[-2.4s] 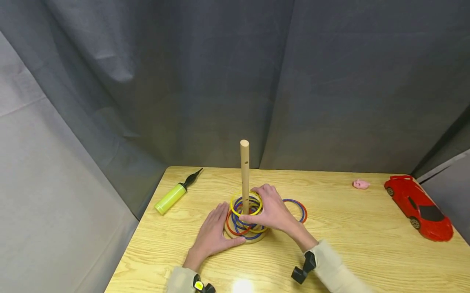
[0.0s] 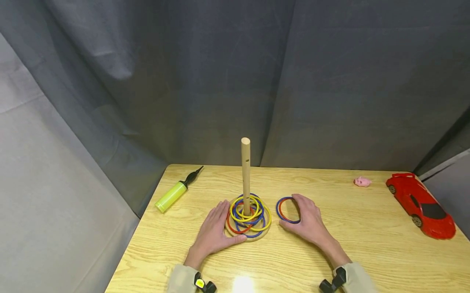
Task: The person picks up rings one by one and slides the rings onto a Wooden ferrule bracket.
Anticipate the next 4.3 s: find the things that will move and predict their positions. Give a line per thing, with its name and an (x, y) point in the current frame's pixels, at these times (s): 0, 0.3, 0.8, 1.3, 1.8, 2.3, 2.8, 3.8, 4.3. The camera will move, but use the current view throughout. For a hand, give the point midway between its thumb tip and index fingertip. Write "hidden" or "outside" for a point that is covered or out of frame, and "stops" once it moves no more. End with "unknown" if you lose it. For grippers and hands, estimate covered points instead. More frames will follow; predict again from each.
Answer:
blue plastic ring: (290, 210) (290, 209) (291, 210) (291, 210) (291, 211) (293, 208) (290, 201) (277, 158) (266, 141)
right hand: (291, 207) (295, 207) (296, 209) (296, 209) (296, 209) (297, 207) (295, 200) (282, 160) (272, 145)

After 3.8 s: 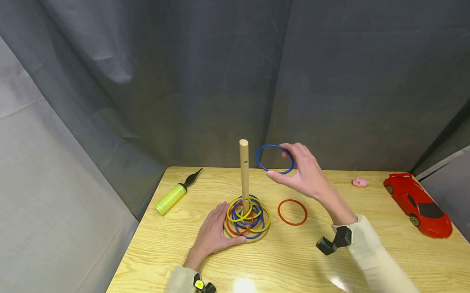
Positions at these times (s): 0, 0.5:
blue plastic ring: (275, 160) (264, 143)
right hand: (280, 161) (269, 146)

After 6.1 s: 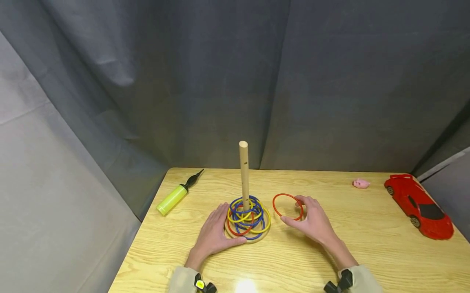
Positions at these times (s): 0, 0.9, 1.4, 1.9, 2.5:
red plastic ring: (288, 207) (274, 150) (254, 155) (253, 175) (252, 204)
right hand: (294, 206) (280, 153) (262, 157) (261, 176) (258, 203)

